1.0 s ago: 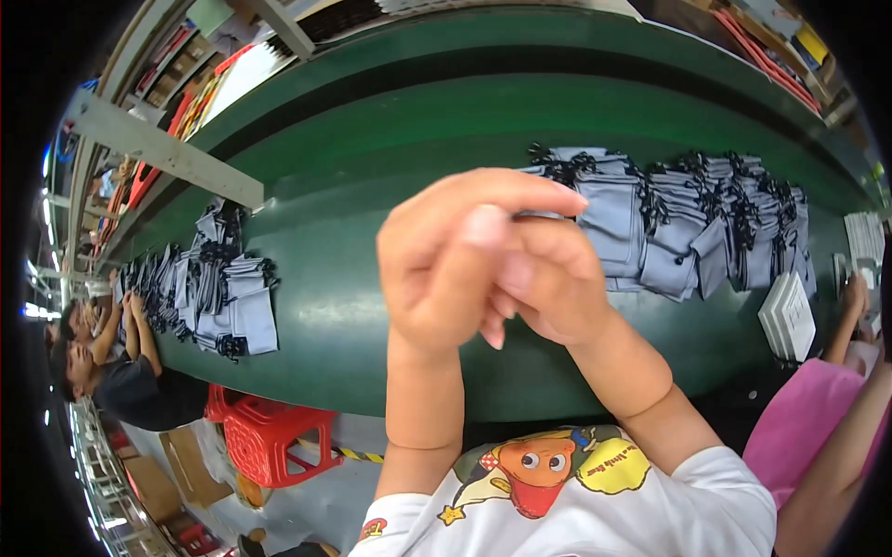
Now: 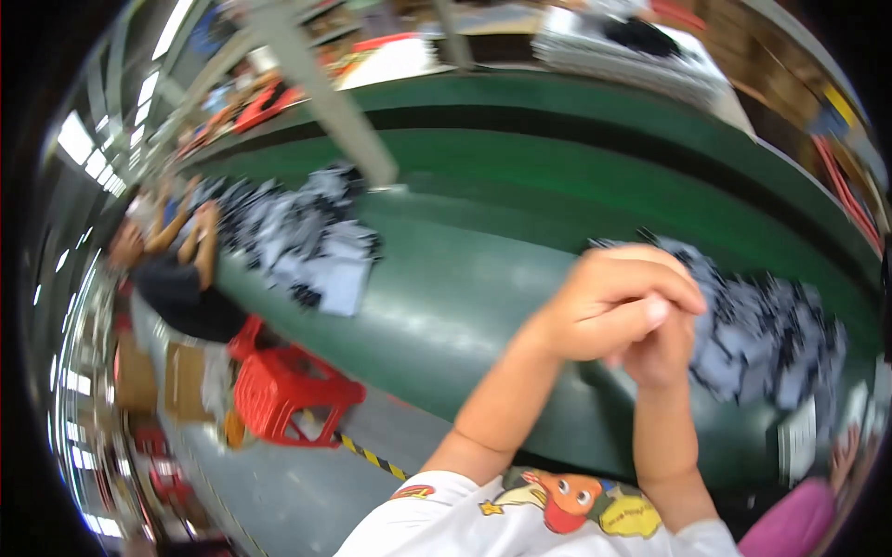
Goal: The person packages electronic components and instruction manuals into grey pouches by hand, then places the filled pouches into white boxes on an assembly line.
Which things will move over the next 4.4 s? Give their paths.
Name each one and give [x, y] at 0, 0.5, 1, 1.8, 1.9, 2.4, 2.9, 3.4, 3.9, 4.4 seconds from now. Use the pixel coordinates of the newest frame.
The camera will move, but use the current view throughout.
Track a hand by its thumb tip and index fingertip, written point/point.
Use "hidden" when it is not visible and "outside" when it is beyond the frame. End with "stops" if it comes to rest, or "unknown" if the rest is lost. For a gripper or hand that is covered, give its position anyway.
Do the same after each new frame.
left hand: [661, 308]/[687, 309] [563, 246]/[575, 237] [557, 249]/[562, 236] [532, 241]/[544, 229] [531, 241]/[544, 229] [531, 240]/[544, 229] [529, 241]/[543, 230] [529, 242]/[543, 230] [532, 243]/[544, 232] [537, 243]/[549, 232]
right hand: [650, 290]/[639, 300] [577, 260]/[571, 281] [562, 268]/[556, 284] [544, 264]/[541, 288] [544, 265]/[541, 288] [542, 263]/[536, 286] [540, 266]/[537, 288] [539, 265]/[537, 287] [542, 263]/[538, 289] [546, 262]/[540, 288]

